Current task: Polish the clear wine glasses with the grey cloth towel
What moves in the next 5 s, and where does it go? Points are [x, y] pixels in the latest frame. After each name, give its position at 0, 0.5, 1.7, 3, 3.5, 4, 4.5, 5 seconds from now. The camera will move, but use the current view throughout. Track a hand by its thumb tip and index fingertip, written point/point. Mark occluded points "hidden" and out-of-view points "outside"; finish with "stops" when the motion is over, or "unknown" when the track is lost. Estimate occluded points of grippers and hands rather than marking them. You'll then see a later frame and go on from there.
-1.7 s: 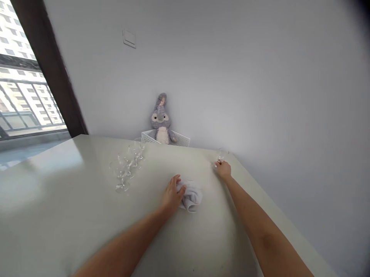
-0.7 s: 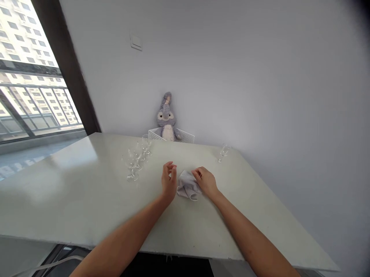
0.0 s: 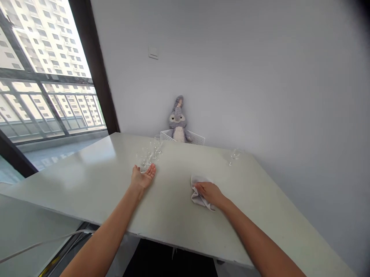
grey cloth towel: [200, 192] [206, 202] [203, 186] [199, 181] [207, 196] [199, 195] [196, 193] [195, 195]
clear wine glass: [143, 165] [145, 161] [190, 166] [189, 166] [196, 171] [196, 173] [198, 171] [196, 175]
left hand: [136, 165]/[138, 167] [140, 162]/[145, 164] [191, 168]/[188, 162] [190, 167]/[187, 162] [197, 178]/[198, 166] [197, 177]/[199, 168] [196, 174]/[198, 166] [195, 174]/[198, 171]
right hand: [196, 183]/[193, 187] [197, 193]/[203, 200] [209, 170]/[204, 166] [204, 173]/[197, 166] [204, 174]/[201, 176] [203, 175]/[199, 176] [201, 176]/[197, 176] [197, 182]/[195, 179]

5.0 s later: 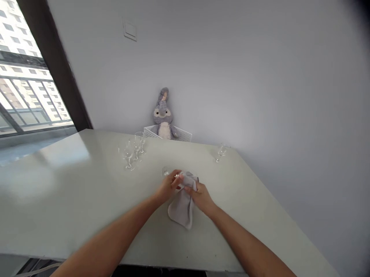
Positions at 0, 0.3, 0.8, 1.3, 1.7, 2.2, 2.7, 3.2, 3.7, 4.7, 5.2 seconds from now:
grey cloth towel: [183, 203] [186, 207] [187, 207] [192, 198] [197, 189] [189, 174] [189, 180] [195, 178] [192, 192] [189, 194] [187, 188]
clear wine glass: [183, 178] [184, 175] [186, 175] [189, 176] [187, 172] [188, 175] [187, 172] [179, 163] [187, 170] [190, 185] [187, 181]
left hand: [182, 178]/[185, 174] [184, 180]/[185, 170] [183, 178]/[184, 171] [178, 178]/[182, 174] [176, 177]/[175, 178] [181, 187]/[177, 189] [182, 180]/[182, 172] [173, 174]/[174, 167] [177, 178]/[180, 170] [183, 190]/[182, 188] [183, 184]/[182, 179]
right hand: [185, 187]/[182, 184] [188, 184]/[185, 179] [188, 183]/[186, 178] [192, 180]/[190, 180] [201, 175]/[198, 174] [187, 186]/[183, 186] [200, 171]/[191, 171] [203, 170]/[203, 179] [202, 173]/[194, 172] [194, 195]/[190, 197] [194, 182]/[189, 184]

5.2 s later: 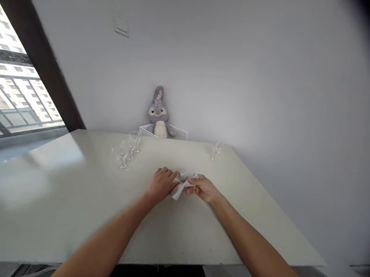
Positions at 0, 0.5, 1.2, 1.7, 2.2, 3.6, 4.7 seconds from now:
grey cloth towel: [183, 185] [184, 193] [193, 197] [180, 174] [193, 173] [193, 171] [173, 188]
clear wine glass: [183, 178] [186, 182] [192, 185] [179, 173] [186, 173] [158, 160] [156, 168]
left hand: [180, 182]/[179, 177] [179, 182]/[177, 186] [182, 188]/[173, 195] [171, 176]/[169, 181] [181, 179]/[181, 177] [166, 164]/[157, 160] [162, 165]/[153, 163]
right hand: [189, 179]/[185, 182] [188, 186]/[186, 188] [200, 196]/[200, 196] [181, 188]/[178, 178] [200, 166]/[194, 168] [192, 171]/[187, 174] [175, 188]/[170, 181]

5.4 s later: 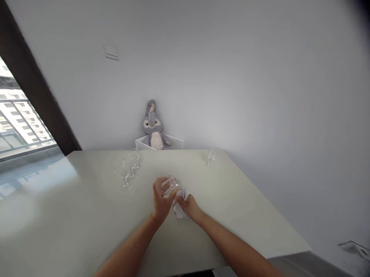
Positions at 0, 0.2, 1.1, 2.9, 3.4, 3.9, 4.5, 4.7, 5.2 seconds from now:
grey cloth towel: [180, 206] [171, 209] [183, 215] [175, 206] [187, 203] [189, 204] [190, 205] [190, 206] [185, 203]
clear wine glass: [170, 187] [160, 181] [184, 190] [217, 162] stops
clear wine glass: hidden hidden hidden [127, 177] [127, 177] [127, 177] [121, 175] [147, 175] [172, 181]
left hand: [176, 189]/[164, 180] [168, 184]/[154, 176] [185, 198]/[181, 183] [170, 185]/[171, 183] [178, 189]/[173, 178] [131, 182]/[130, 182] [113, 178]/[120, 177] [139, 176]/[139, 177] [173, 184]/[168, 179]
right hand: [175, 198]/[174, 199] [169, 227]/[167, 206] [184, 194]/[180, 191] [182, 212]/[177, 197] [189, 183]/[184, 186] unknown

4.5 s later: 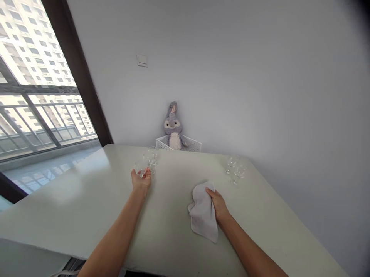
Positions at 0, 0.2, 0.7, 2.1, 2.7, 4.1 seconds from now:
grey cloth towel: [203, 211] [203, 211] [197, 206] [193, 209] [191, 209] [193, 206]
clear wine glass: [140, 168] [163, 172] [186, 182] [190, 190] stops
left hand: [134, 170]/[140, 170] [155, 171]/[156, 173] [187, 185]/[182, 179] [190, 197]/[194, 186] [189, 196]/[195, 186] [189, 192]/[193, 186]
right hand: [206, 188]/[205, 188] [206, 188]/[208, 188] [202, 191]/[199, 186] [196, 198]/[192, 202] [197, 198]/[192, 203] [196, 208]/[190, 206]

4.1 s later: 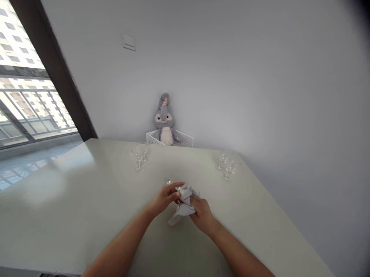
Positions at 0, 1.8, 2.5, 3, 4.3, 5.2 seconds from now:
grey cloth towel: [184, 205] hidden [199, 208] [195, 192] hidden [194, 193]
clear wine glass: [182, 191] [194, 191] [189, 193] [188, 195] [191, 185] [166, 185]
left hand: [180, 192]/[184, 184] [185, 200]/[183, 192] [180, 198]/[182, 190] [180, 201]/[177, 203] [182, 202]/[185, 184] [166, 181]/[166, 175]

